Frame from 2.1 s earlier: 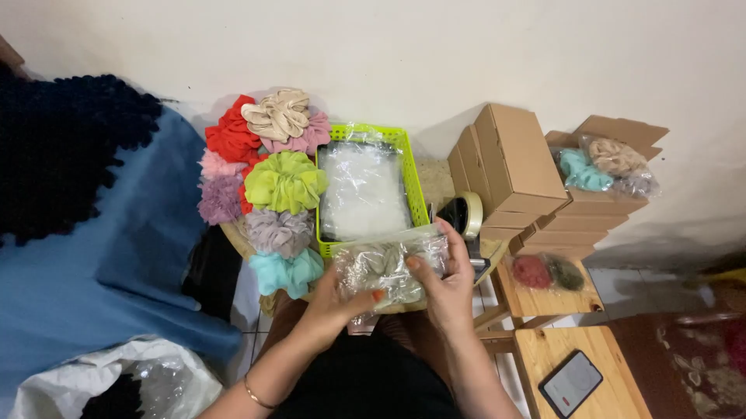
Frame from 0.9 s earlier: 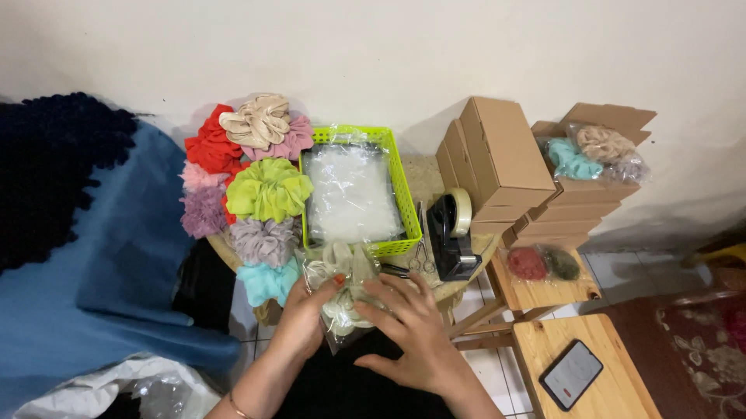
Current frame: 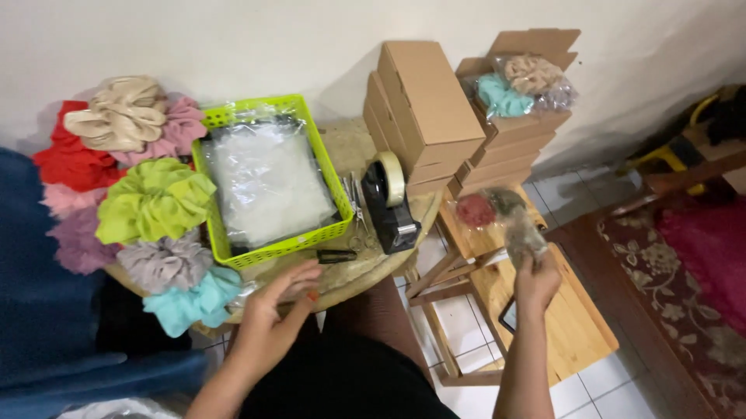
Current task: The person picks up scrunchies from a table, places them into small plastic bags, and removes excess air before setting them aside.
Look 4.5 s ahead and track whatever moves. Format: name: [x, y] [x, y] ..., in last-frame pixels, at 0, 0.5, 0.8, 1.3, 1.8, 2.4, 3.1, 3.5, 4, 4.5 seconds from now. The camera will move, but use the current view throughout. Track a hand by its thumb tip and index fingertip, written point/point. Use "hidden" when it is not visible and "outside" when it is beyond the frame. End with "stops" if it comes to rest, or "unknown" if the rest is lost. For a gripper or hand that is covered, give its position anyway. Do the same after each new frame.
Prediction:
pale sage scrunchie in clear plastic bag: [525, 240] [490, 243] [492, 252] stops
lime green scrunchie: [156, 203] [156, 203] [156, 203] [156, 203] [156, 203] [156, 203] [162, 197] [156, 169] [231, 176] [285, 185]
small black thread snips: [335, 256] [335, 256] [335, 256] [335, 256] [335, 256] [316, 259] [333, 258] [332, 263] [349, 245] [376, 209]
left hand: [312, 297]/[317, 264] [311, 293]/[318, 268] [311, 292]/[319, 274] [293, 304]/[303, 280] [288, 317]/[297, 294] [150, 323]/[160, 305] [173, 243]/[170, 191] [151, 196]/[133, 133] [206, 210]/[188, 130] [280, 204]/[250, 151]
right hand: [530, 252]/[531, 248] [462, 264]/[488, 237] [478, 285]/[478, 254] [474, 274]/[486, 253] [396, 258]/[390, 243] [317, 265]/[309, 249] [320, 271]/[316, 259] [319, 272]/[315, 264] [341, 257]/[331, 234] [386, 200]/[360, 184]

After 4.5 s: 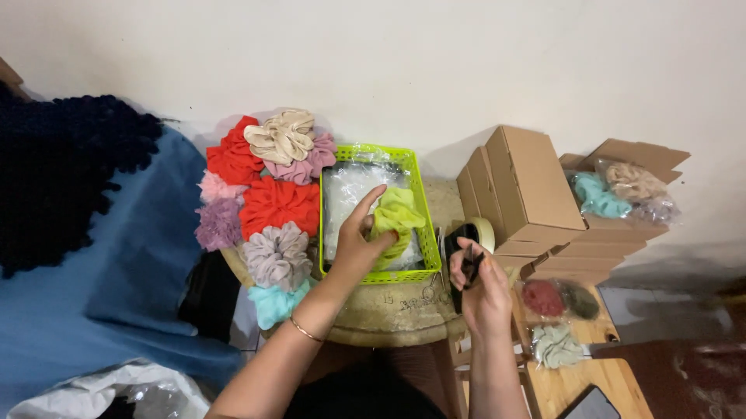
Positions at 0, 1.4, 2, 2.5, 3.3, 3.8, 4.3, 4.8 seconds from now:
small black thread snips: [470, 265] [405, 249] [403, 262] [423, 253] [428, 253] [402, 274] [422, 260] [419, 259]
left hand: [395, 237]/[382, 188] [394, 252]/[384, 198] [386, 240]/[379, 195] [386, 251]/[381, 198] [381, 258]/[384, 198] [392, 236]/[380, 200] [385, 248]/[383, 200] [383, 253]/[389, 202]
right hand: [486, 260]/[463, 239] [392, 239]/[385, 224] [389, 259]/[384, 242] [415, 249]/[411, 232] [418, 248]/[416, 236] [385, 268]/[381, 252] [413, 253]/[404, 246] [408, 252]/[404, 238]

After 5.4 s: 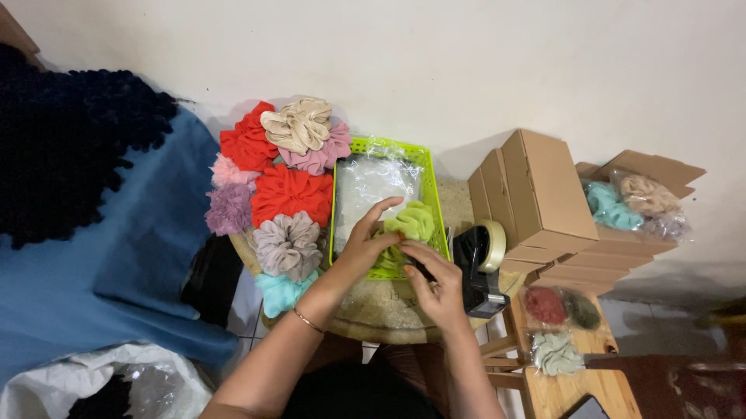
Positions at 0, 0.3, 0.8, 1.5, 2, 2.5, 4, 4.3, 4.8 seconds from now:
small black thread snips: [420, 268] [429, 260] [435, 258] [420, 271] [433, 259] [431, 260] [432, 262] [418, 268] [428, 268]
left hand: [401, 237]/[403, 199] [404, 243]/[404, 195] [396, 247]/[404, 200] [397, 227]/[406, 198] [400, 238]/[407, 206] [401, 248]/[410, 202] [395, 260]/[407, 197] [394, 238]/[401, 184] [399, 253]/[406, 194]
right hand: [405, 260]/[398, 245] [417, 255]/[413, 244] [429, 251]/[418, 245] [405, 263]/[401, 247] [430, 252]/[424, 236] [422, 253]/[417, 238] [423, 252]/[415, 237] [404, 264]/[401, 250] [417, 262]/[410, 251]

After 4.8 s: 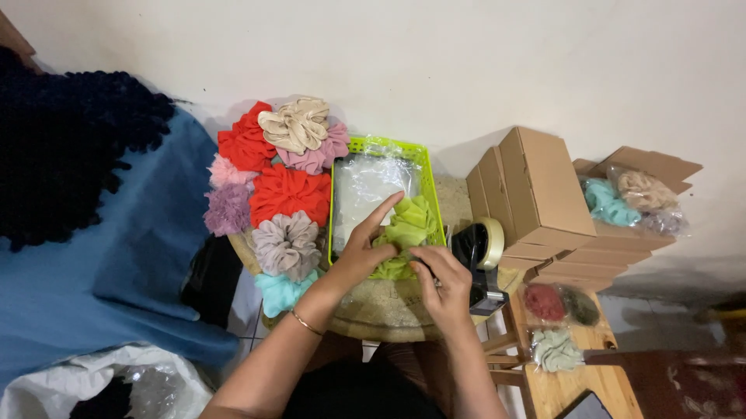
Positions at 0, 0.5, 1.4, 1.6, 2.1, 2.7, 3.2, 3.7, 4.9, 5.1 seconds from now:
small black thread snips: [425, 265] [433, 250] [427, 261] [420, 263] [414, 274] [433, 264] [435, 258] [440, 259] stops
right hand: [414, 259]/[407, 249] [430, 245]/[426, 228] [417, 256]/[412, 239] [410, 256]/[406, 241] [402, 267]/[396, 253] [425, 258]/[416, 248] [429, 251]/[421, 234] [434, 253]/[428, 234] [431, 260]/[425, 248] [435, 253]/[432, 234]

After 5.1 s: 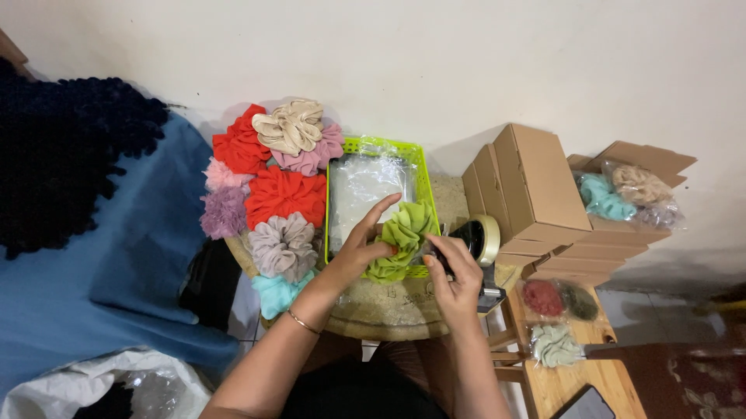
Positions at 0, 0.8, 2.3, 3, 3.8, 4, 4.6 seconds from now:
small black thread snips: [438, 256] [437, 256] [433, 263] [433, 262] [425, 265] [424, 260] [408, 270]
left hand: [394, 250]/[395, 195] [386, 255]/[395, 197] [389, 249]/[396, 195] [387, 258]/[396, 194] [385, 246]/[395, 192] [383, 252]/[395, 198] [378, 246]/[393, 187]
right hand: [431, 252]/[427, 233] [431, 252]/[424, 234] [426, 260]/[420, 244] [423, 254]/[418, 240] [413, 257]/[407, 240] [415, 250]/[407, 237] [396, 266]/[388, 250]

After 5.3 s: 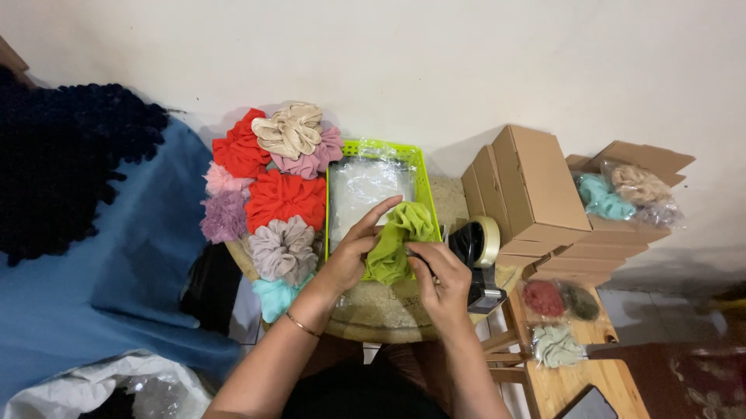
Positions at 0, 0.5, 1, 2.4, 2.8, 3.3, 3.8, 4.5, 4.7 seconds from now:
small black thread snips: [420, 260] [423, 257] [415, 268] [437, 254] [423, 239] [430, 252] [407, 268] [432, 254] [431, 252]
left hand: [383, 245]/[394, 200] [385, 243]/[398, 200] [394, 251]/[385, 188] [396, 242]/[398, 197] [401, 249]/[399, 197] [406, 254]/[400, 193] [394, 230]/[394, 190] [398, 241]/[393, 192] [401, 243]/[397, 195]
right hand: [411, 254]/[405, 243] [418, 249]/[406, 239] [406, 256]/[392, 239] [430, 253]/[421, 235] [424, 233]/[419, 216] [422, 246]/[414, 230] [401, 267]/[395, 250] [430, 250]/[424, 235] [429, 245]/[420, 232]

